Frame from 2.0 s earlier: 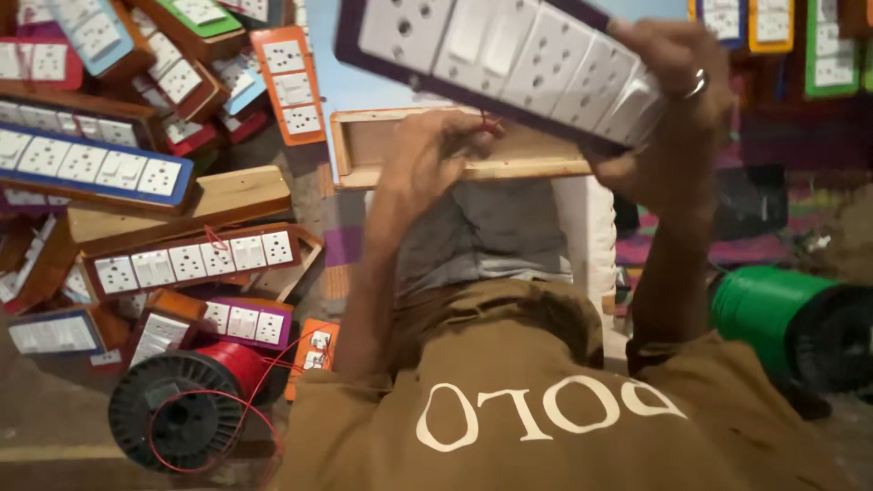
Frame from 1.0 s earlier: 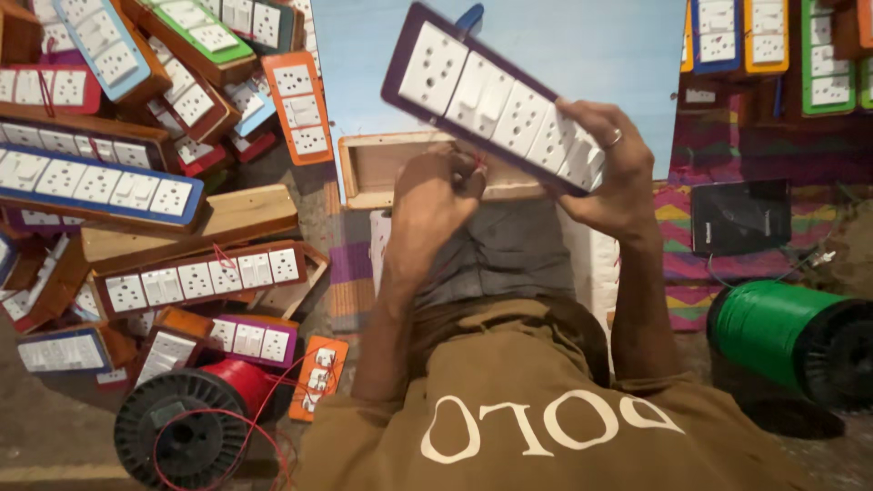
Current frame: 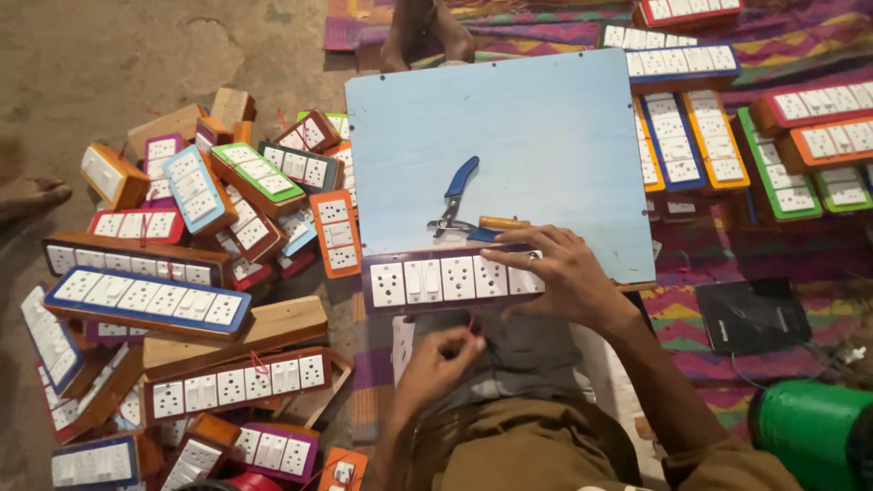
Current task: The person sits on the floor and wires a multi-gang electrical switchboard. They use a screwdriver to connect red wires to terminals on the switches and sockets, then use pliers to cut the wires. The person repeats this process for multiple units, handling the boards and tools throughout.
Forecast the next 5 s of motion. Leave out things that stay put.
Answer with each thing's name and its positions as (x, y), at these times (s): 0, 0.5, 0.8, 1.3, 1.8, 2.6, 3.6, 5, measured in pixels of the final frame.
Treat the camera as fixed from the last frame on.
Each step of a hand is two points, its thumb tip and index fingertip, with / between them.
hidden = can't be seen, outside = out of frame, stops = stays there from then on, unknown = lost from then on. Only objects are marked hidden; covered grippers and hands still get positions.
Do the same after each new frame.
dark purple switch panel: (457, 278) (475, 285) (388, 245) (324, 271) (275, 291) (382, 332) stops
wooden switchboard box: (457, 308) (478, 308) (394, 259) (340, 270) (297, 279) (366, 326) stops
blue switch panel: (679, 63) (679, 63) (679, 63) (705, 64) (738, 7) (681, 235) (531, 259) (546, 262)
wooden switchboard box: (682, 86) (682, 86) (682, 86) (699, 86) outside (536, 205) hidden hidden
left hand: (480, 343)/(478, 351) (485, 310)/(467, 243) (377, 283)/(344, 265) unknown
right hand: (508, 321)/(484, 256) (514, 316)/(505, 250) (680, 175)/(684, 162) (674, 102)/(679, 34) (703, 61)/outside (623, 298)/(632, 215) (583, 293)/(584, 226) (628, 240)/(615, 225)

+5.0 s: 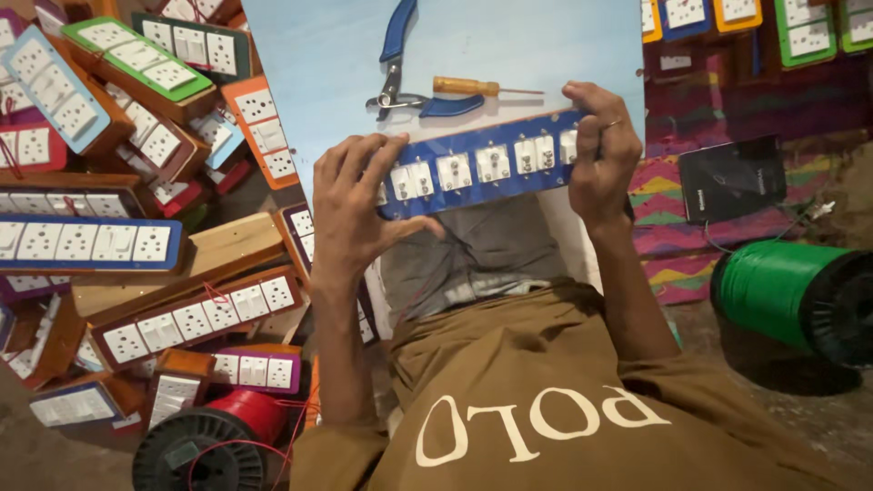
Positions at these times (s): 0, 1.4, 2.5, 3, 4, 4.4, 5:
blue switch panel: (488, 164) (461, 164) stops
blue-handled pliers: (402, 82) (402, 82) (402, 82) outside (667, 54) (665, 55) (547, 194)
long red wire: (280, 453) (283, 437) (343, 220) (385, 171) (278, 166) (279, 169) (525, 156)
left hand: (443, 241)/(401, 142) (379, 325)/(372, 312) (370, 220)/(388, 219) (389, 182)/(392, 177) (299, 169)/(309, 158) (293, 169)/(298, 156) (496, 177)/(490, 158)
right hand: (588, 112)/(572, 93) (404, 276)/(391, 264) (381, 97)/(362, 67) (409, 22)/outside (648, 66)/(621, 49) (646, 60)/(624, 55) (532, 210)/(534, 158)

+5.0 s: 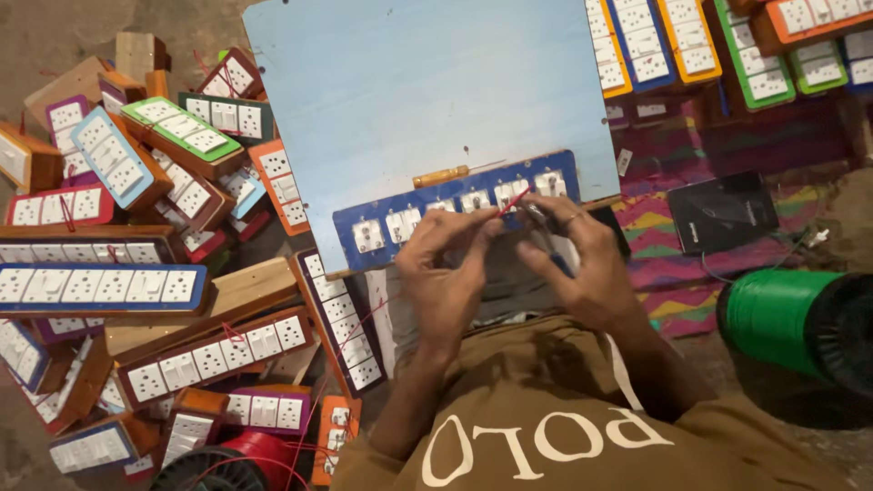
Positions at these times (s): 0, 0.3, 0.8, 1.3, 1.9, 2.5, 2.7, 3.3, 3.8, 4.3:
blue-handled pliers: (542, 235) (534, 238) (537, 239) (534, 228) (509, 83) stops
long red wire: (513, 203) (518, 207) (525, 199) (529, 204) (518, 195) (549, 216) (562, 209) (528, 193) (533, 227) (446, 197)
left hand: (493, 220)/(488, 203) (500, 222)/(490, 208) (513, 226)/(499, 224) (515, 213)/(468, 233) (504, 203)/(512, 201) (544, 234)/(543, 220) (551, 243)/(550, 218) (513, 230)/(510, 235) (533, 244)/(517, 249) (443, 209)/(440, 224)
right hand: (528, 249)/(529, 203) (510, 256)/(512, 199) (527, 265)/(515, 216) (532, 273)/(518, 218) (541, 149)/(545, 158) (569, 167)/(570, 179) (573, 151)/(602, 181) (543, 207)/(534, 204) (540, 205)/(547, 203) (517, 132)/(504, 99)

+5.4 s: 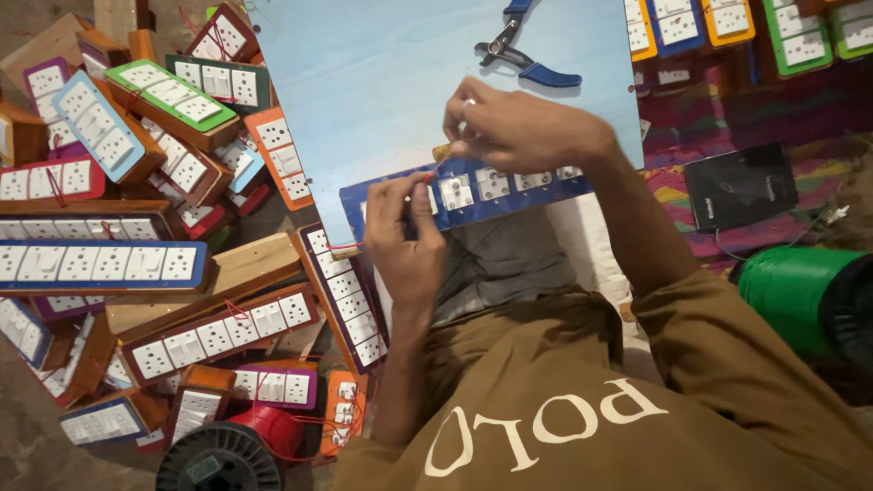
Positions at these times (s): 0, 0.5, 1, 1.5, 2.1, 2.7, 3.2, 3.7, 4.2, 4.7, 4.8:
yellow-handled screwdriver: (446, 151) (637, 136) (577, 172) (574, 174) (573, 190) (585, 209) (671, 159) (617, 169) (584, 177) (564, 177) (564, 176)
long red wire: (436, 168) (504, 168) (507, 182) (504, 187) (503, 188) (510, 190) (481, 191) (478, 185) (480, 188) (503, 179) (505, 180)
left hand: (418, 182)/(420, 172) (494, 182)/(493, 170) (527, 175)/(514, 164) (537, 179)/(503, 175) (537, 187)/(501, 177) (515, 198)/(498, 189) (480, 196)/(473, 184) (474, 186)/(466, 179) (477, 190)/(468, 185) (495, 184)/(490, 177) (498, 183)/(492, 177)
right hand: (459, 149)/(460, 134) (624, 138)/(648, 109) (569, 176)/(610, 161) (546, 180)/(606, 162) (539, 200)/(545, 197) (555, 199)/(560, 165) (603, 143)/(619, 150) (573, 155)/(584, 156) (544, 170)/(555, 166) (537, 179)/(536, 163) (536, 175)/(537, 162)

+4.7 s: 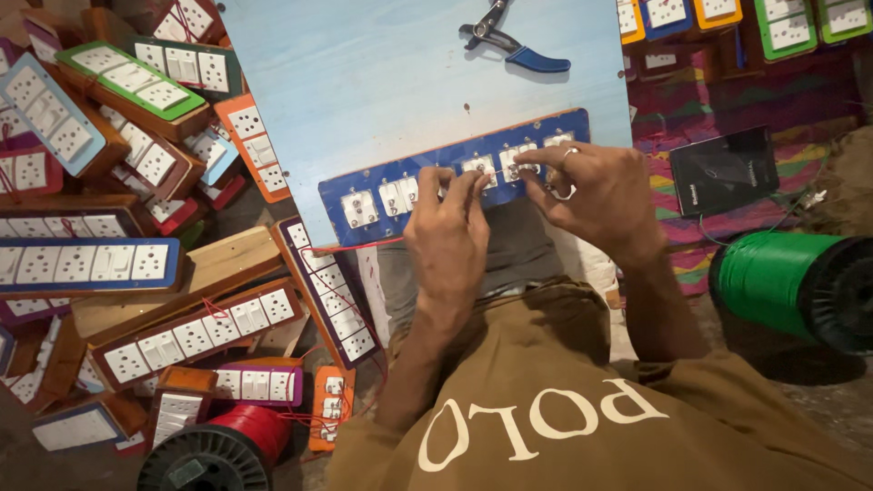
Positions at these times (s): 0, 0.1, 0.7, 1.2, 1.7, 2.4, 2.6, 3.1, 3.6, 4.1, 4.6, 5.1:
blue-handled pliers: (501, 33) (501, 33) (501, 33) (501, 33) (501, 33) (501, 33) (501, 33) (501, 33) (506, 23) (569, 138) (412, 245) (452, 272)
yellow-handled screwdriver: (552, 173) (552, 173) (560, 155) (579, 161) (576, 170) (568, 172) (567, 184) (574, 177) (518, 116) stops
long red wire: (491, 176) (492, 177) (491, 182) (419, 225) (421, 227) (416, 227) (416, 229) (419, 231) (408, 243) (424, 184) (430, 193) (436, 210)
left hand: (483, 181)/(477, 174) (486, 180)/(480, 173) (504, 189)/(508, 171) (503, 203)/(519, 154) (542, 173)/(537, 158) (540, 180)/(530, 165) (539, 178)/(531, 165) (550, 178)/(522, 161) (515, 202)/(504, 181) (360, 209)/(348, 196) (378, 225)/(365, 220) (437, 268)/(406, 278)
right hand: (525, 175)/(524, 159) (524, 172)/(525, 158) (543, 162)/(538, 135) (586, 164)/(624, 148) (568, 173)/(586, 160) (562, 185)/(577, 159) (566, 187)/(563, 170) (557, 170)/(594, 149) (502, 68)/outside (582, 166)/(547, 163) (403, 263)/(403, 251) (447, 280)/(443, 251)

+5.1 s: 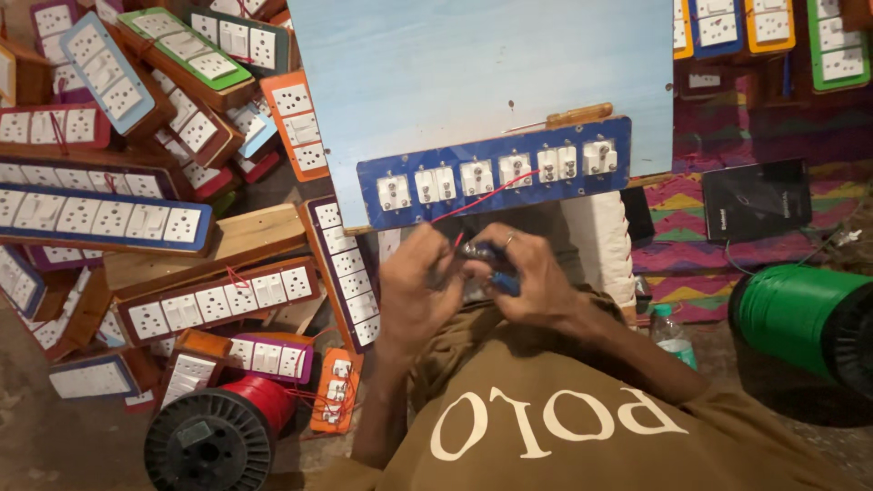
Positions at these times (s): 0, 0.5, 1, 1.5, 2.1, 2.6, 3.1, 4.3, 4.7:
blue-handled pliers: (488, 263) (575, 226) (615, 205) (602, 200) (589, 202) (562, 47) (536, 34) stops
long red wire: (480, 199) (515, 188) (570, 170) (560, 165) (558, 167) (507, 156) (548, 159) (549, 166) (531, 169)
left hand: (473, 258)/(442, 264) (483, 209)/(461, 213) (549, 183)/(509, 167) (541, 182)/(499, 177) (555, 181)/(500, 197) (499, 161)/(482, 180) (522, 165)/(483, 181) (531, 170)/(495, 186) (527, 160)/(490, 178)
right hand: (479, 272)/(478, 242) (542, 237)/(553, 191) (590, 231)/(604, 148) (589, 226)/(600, 168) (574, 241)/(564, 190) (553, 139)/(554, 60) (565, 106)/(606, 116) (550, 123)/(574, 130) (537, 152)/(541, 134)

